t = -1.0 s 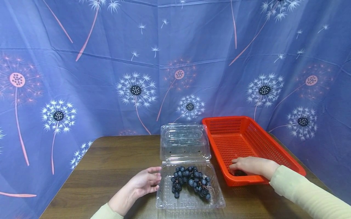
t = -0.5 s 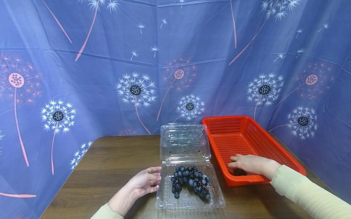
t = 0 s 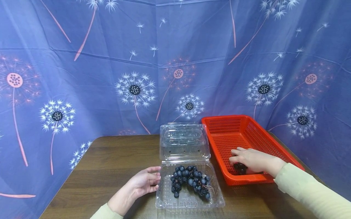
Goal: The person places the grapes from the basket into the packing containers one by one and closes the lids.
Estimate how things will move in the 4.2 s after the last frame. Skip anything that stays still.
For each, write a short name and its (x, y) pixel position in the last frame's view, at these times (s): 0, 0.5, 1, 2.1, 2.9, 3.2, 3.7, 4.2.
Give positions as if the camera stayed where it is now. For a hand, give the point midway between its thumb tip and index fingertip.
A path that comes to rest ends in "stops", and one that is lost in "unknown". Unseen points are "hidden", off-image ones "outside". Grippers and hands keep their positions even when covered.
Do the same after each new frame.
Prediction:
bunch of dark grapes: (240, 168) (239, 163) (237, 160) (226, 157) (214, 163) (208, 165) (200, 170) (191, 180)
right hand: (242, 170) (241, 165) (237, 162) (227, 158) (216, 162) (210, 165) (201, 170) (192, 180)

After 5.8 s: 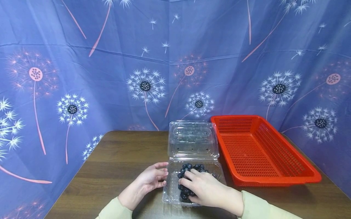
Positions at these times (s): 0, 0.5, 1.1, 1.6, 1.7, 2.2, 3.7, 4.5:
clear plastic clamshell container: (194, 165) (194, 165) (194, 165) (192, 165) (192, 165) (192, 164) (190, 163) (188, 159)
left hand: (171, 170) (172, 170) (171, 170) (170, 170) (170, 170) (169, 170) (166, 136) (166, 130)
right hand: (187, 193) (183, 198) (184, 199) (190, 197) (191, 196) (194, 202) (194, 213) (192, 204)

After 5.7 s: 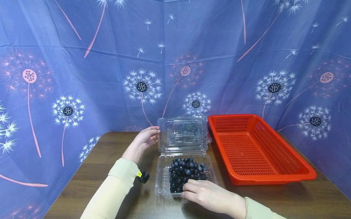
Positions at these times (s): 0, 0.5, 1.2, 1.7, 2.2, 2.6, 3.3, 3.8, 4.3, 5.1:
clear plastic clamshell container: (184, 158) (185, 159) (185, 161) (186, 164) (186, 166) (186, 166) (186, 167) (186, 167) stops
left hand: (162, 130) (161, 132) (159, 138) (159, 144) (159, 148) (159, 150) (157, 148) (156, 143) (163, 146) (171, 153)
right hand: (188, 200) (190, 198) (203, 187) (211, 183) (219, 164) (216, 151) (212, 145) (213, 147) (213, 148) (213, 154)

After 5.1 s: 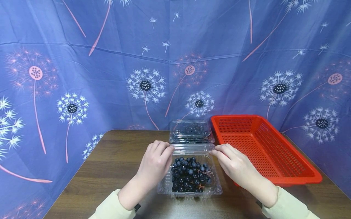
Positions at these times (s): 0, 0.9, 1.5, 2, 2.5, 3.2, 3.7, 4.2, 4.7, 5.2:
left hand: (174, 153) (176, 166) (175, 176) (170, 183) (169, 189) (167, 192) (168, 193) (166, 192) stops
right hand: (217, 154) (218, 167) (218, 179) (219, 187) (220, 193) (221, 198) (222, 192) stops

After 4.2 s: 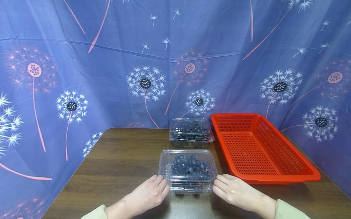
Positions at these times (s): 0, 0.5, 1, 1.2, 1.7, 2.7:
bunch of dark grapes: (188, 181) (188, 181) (187, 179) (187, 176) (189, 170) hidden
clear plastic clamshell container: (189, 172) (188, 171) (189, 170) (188, 168) (190, 162) hidden
left hand: (166, 190) (165, 191) (164, 191) (164, 189) (166, 179) unknown
right hand: (221, 192) (222, 192) (221, 192) (221, 190) (221, 182) unknown

